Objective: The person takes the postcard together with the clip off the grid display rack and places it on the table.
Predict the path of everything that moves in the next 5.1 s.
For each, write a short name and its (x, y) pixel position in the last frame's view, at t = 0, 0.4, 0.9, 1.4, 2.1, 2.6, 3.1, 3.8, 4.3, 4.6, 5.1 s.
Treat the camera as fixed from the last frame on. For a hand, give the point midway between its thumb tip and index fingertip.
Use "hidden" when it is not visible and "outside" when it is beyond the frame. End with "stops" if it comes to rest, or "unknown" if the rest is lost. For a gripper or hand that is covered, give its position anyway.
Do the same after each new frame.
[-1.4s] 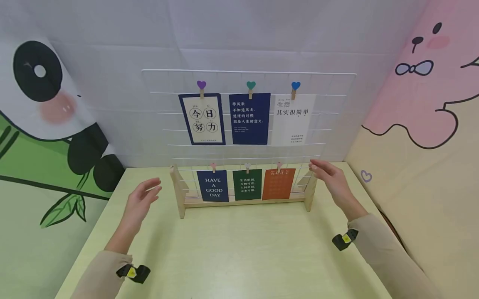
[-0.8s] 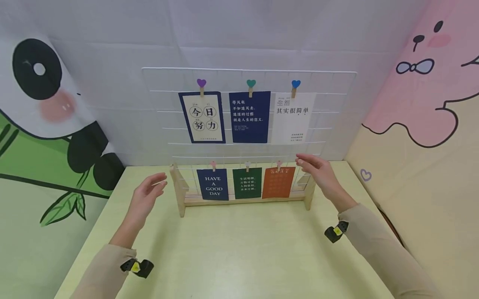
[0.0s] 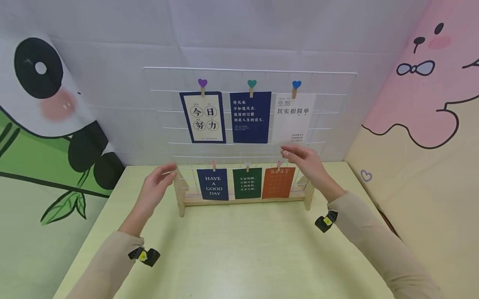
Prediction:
left hand: (169, 168) (173, 165) (179, 161) (181, 155) (180, 144) (181, 138) (182, 135) stops
right hand: (276, 150) (270, 147) (264, 142) (254, 138) (242, 128) (234, 115) (225, 102) (212, 89) (203, 85) (199, 83) (198, 81)

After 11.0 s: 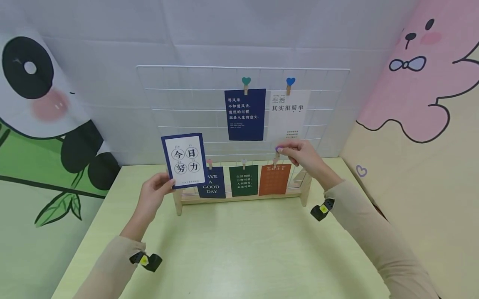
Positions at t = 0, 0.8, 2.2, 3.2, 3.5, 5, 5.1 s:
white postcard with blue border: (185, 160) (179, 169) (158, 190) (137, 207) (132, 213) hidden (119, 229)
purple heart clip: (278, 154) (290, 163) (315, 173) (333, 184) (338, 189) (360, 207) (360, 208)
left hand: (169, 176) (164, 185) (142, 206) (118, 224) (114, 229) unknown
right hand: (271, 149) (283, 159) (309, 171) (325, 181) (331, 185) (351, 205) (351, 206)

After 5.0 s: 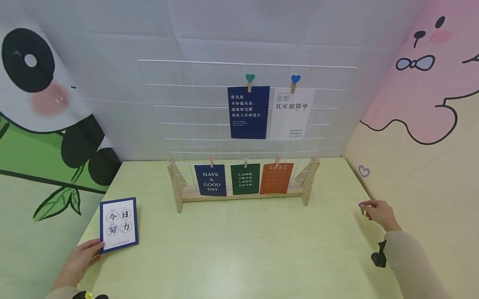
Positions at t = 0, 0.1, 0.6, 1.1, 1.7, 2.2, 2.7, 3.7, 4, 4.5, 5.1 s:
purple heart clip: (362, 208) (362, 210) (361, 215) (358, 218) stops
right hand: (353, 205) (353, 207) (352, 213) (349, 216) (354, 213) (354, 207) (350, 199) (334, 184) (330, 183) (321, 180) (311, 180)

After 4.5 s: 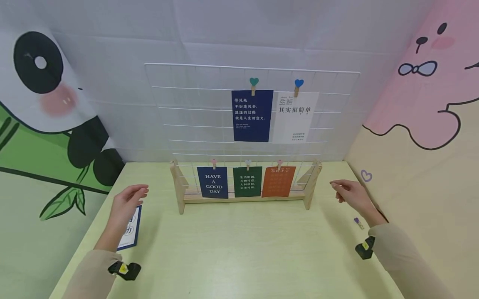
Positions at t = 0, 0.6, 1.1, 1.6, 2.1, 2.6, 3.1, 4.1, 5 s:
left hand: (139, 186) (151, 184) (156, 184) (164, 181) (168, 178) (176, 175) (185, 173) (201, 167) (214, 162)
right hand: (324, 184) (313, 183) (303, 182) (297, 180) (295, 176) (292, 173) (287, 170) (276, 161) (273, 146)

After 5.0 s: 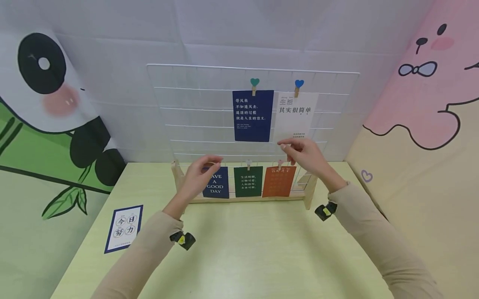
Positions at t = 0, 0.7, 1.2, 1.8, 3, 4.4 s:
left hand: (214, 162) (222, 154) (224, 148) (226, 143) (228, 135) (234, 136)
right hand: (273, 146) (271, 131) (269, 120) (267, 109) (257, 86) (247, 80)

